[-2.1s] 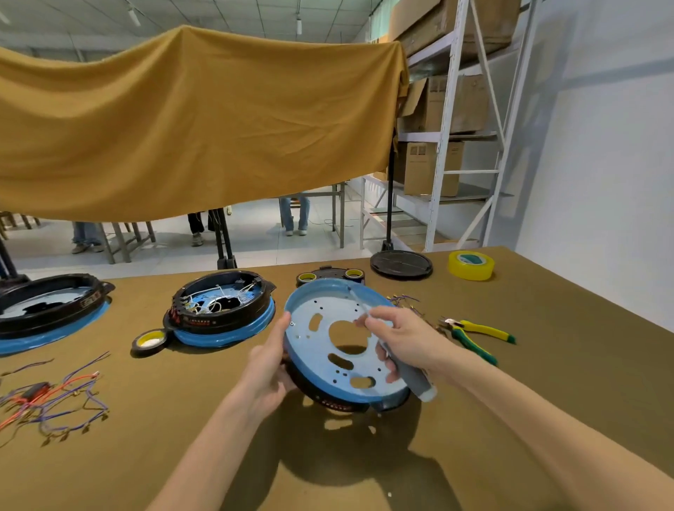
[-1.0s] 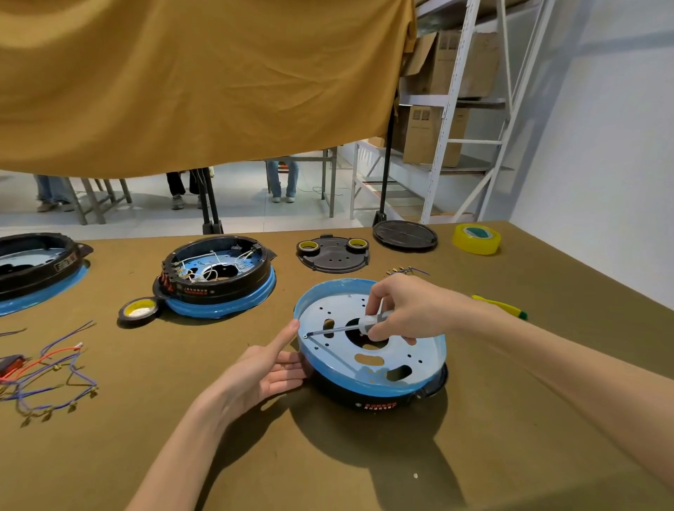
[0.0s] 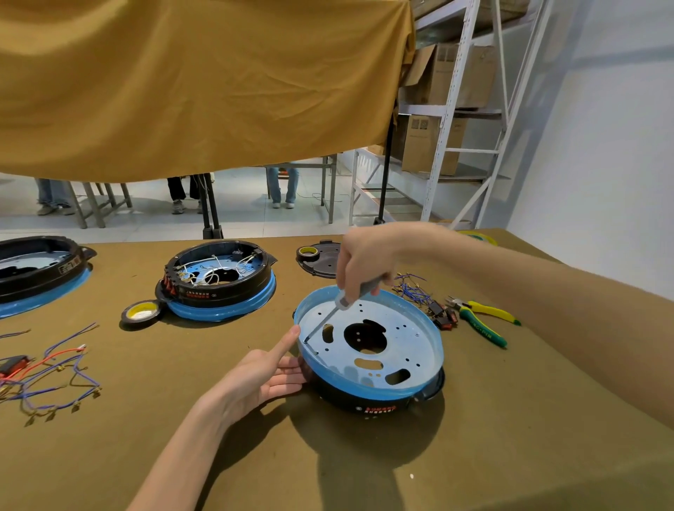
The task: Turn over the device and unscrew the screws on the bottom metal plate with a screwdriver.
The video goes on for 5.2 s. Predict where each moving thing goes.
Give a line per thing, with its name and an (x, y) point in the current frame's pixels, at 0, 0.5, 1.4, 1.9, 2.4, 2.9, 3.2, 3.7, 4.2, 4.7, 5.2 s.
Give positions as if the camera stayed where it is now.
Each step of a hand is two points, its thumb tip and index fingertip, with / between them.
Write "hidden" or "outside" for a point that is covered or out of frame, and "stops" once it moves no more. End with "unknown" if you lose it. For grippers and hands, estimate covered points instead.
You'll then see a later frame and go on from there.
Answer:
gray-handled screwdriver: (345, 300) (319, 285) (310, 282) (323, 281) (305, 283) (304, 283) (305, 282) (304, 283) (313, 285) (311, 284) (318, 283)
right hand: (342, 294)/(343, 283) (298, 249)/(324, 259) (299, 260)/(317, 259) (292, 242)/(336, 253) (297, 276)/(288, 256) (280, 268)/(301, 258) (297, 278)/(286, 259) (293, 280)/(284, 245) (286, 270)/(298, 246) (281, 274)/(314, 250) (282, 248)/(321, 247)

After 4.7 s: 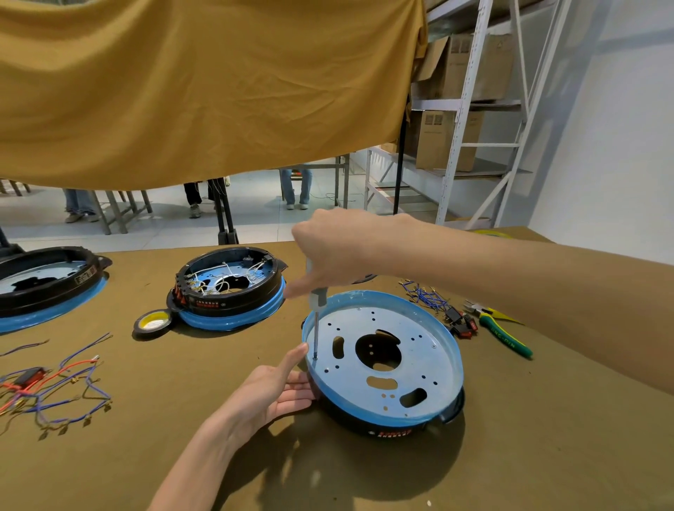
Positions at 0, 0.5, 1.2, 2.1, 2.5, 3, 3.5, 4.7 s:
right hand: (286, 286)/(321, 260) (286, 259)/(327, 257) (311, 289)/(295, 268) (309, 287)/(296, 268) (304, 290)/(287, 266) (300, 299)/(286, 269) (289, 271)/(323, 260) (280, 279)/(314, 268)

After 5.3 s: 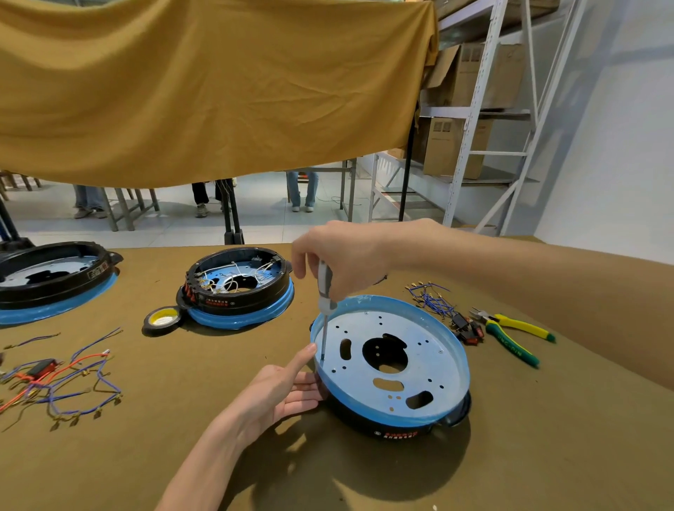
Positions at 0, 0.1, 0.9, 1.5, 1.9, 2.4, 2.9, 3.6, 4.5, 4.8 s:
round blue and black device: (390, 365) (390, 364) (390, 365) (389, 365) (390, 366) (388, 366) (389, 365) (362, 356) (370, 358) (372, 358)
gray-handled screwdriver: (326, 299) (330, 300) (323, 300) (329, 300) (331, 299) (337, 304) (399, 313) (468, 355) (467, 371) (467, 371)
left hand: (319, 348)/(317, 376) (319, 347)/(316, 377) (318, 348)/(316, 378) (318, 348)/(317, 377) (319, 347)/(317, 378) (318, 349)/(317, 377) (319, 349)/(315, 378) (297, 338)/(295, 365) (304, 346)/(302, 372) (304, 346)/(302, 375)
right hand: (323, 299)/(302, 272) (298, 293)/(321, 268) (294, 293)/(320, 265) (317, 294)/(308, 272) (319, 294)/(312, 266) (311, 285)/(329, 263) (387, 302)/(392, 298) (464, 369)/(465, 349) (308, 351)/(313, 344) (303, 350)/(301, 348)

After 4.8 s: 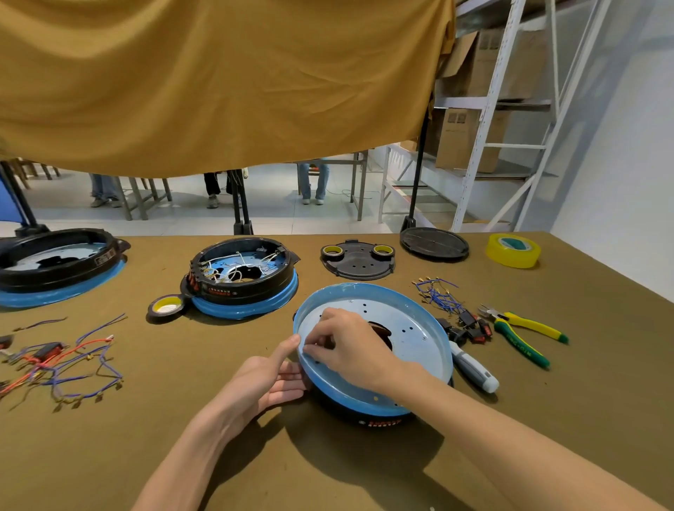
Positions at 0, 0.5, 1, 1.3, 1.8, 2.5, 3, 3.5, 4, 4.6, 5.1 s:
round blue and black device: (373, 353) (375, 354) (381, 361) (386, 364) (386, 364) (387, 363) (386, 364) (389, 364) (387, 365) (389, 364) (377, 349)
long silver screw: hidden hidden hidden hidden hidden hidden hidden hidden hidden (322, 368) (448, 315)
left hand: (303, 339)/(302, 368) (306, 340)/(302, 367) (318, 361)/(312, 384) (322, 365)/(317, 390) (324, 369)/(318, 389) (324, 371)/(319, 390) (323, 367)/(319, 389) (322, 366)/(318, 388) (324, 368)/(318, 388) (320, 363)/(318, 386) (316, 345)/(311, 370)
right hand: (302, 343)/(301, 341) (304, 346)/(300, 343) (315, 356)/(313, 354) (321, 361)/(319, 363) (322, 362)/(318, 363) (319, 372)/(321, 366) (320, 368)/(328, 363) (325, 371)/(329, 360) (324, 369)/(331, 367) (330, 350)/(352, 359) (456, 314)/(445, 314)

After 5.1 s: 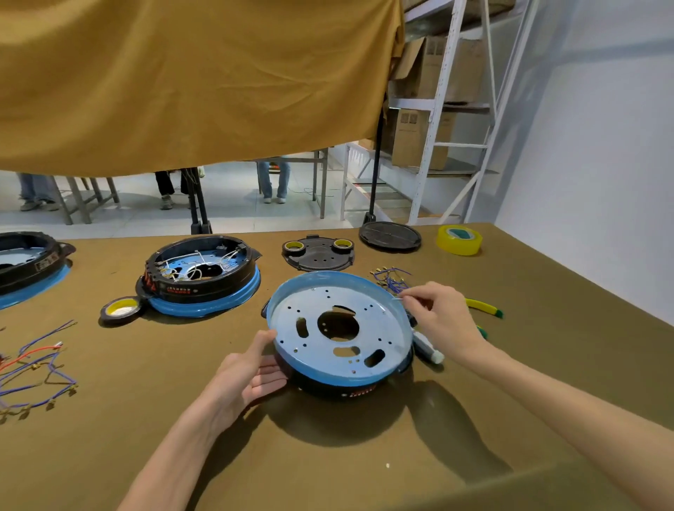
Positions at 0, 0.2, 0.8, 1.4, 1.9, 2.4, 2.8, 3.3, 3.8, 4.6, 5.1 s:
round blue and black device: (338, 333) (337, 322) (341, 319) (347, 315) (349, 310) (344, 309) (344, 308) (341, 307) (335, 320) (331, 331) (333, 329)
long silver screw: (399, 296) (447, 327) (446, 335) stops
left hand: (280, 332)/(278, 358) (291, 330)/(285, 354) (297, 329)/(290, 352) (291, 354)/(299, 346) (299, 343)/(307, 336) (292, 343)/(298, 334) (295, 342)/(301, 333) (302, 340)/(307, 330) (276, 330)/(274, 318) (335, 352)/(333, 342) (332, 353)/(330, 352)
right hand: (407, 296)/(398, 297) (457, 328)/(445, 326) (448, 324)/(442, 324) (328, 362)/(318, 303) (336, 351)/(327, 296) (326, 354)/(323, 295) (330, 352)/(328, 292) (333, 353)/(334, 295) (323, 375)/(311, 318) (408, 303)/(405, 305) (451, 325)/(452, 321)

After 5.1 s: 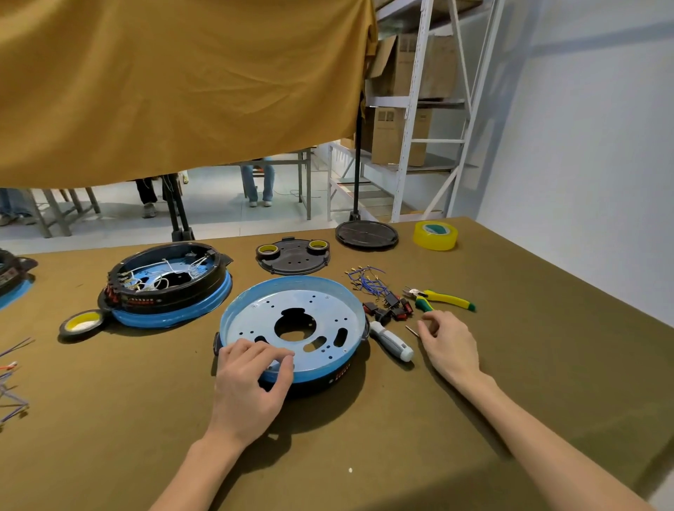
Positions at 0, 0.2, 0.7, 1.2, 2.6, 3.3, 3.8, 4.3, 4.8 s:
round blue and black device: (294, 333) (294, 333) (294, 333) (286, 338) (302, 295) (330, 280) (295, 316) (310, 345) (310, 349)
gray-handled screwdriver: (388, 339) (388, 339) (379, 332) (397, 296) (339, 208) (336, 214) (278, 288) (293, 324) (291, 340)
left hand: (291, 357)/(291, 356) (290, 358)/(291, 358) (297, 361)/(294, 363) (288, 386)/(272, 374) (237, 247)/(237, 244) (306, 284)/(291, 262) (255, 314)/(258, 329) (247, 351)/(252, 354) (247, 355)/(254, 359)
right hand: (420, 322)/(421, 317) (412, 330)/(416, 334) (381, 326)/(392, 329) (407, 295)/(411, 313) (308, 254)/(333, 248) (311, 244)/(335, 243) (272, 281)/(271, 309) (297, 328)/(305, 320) (295, 340)/(305, 334)

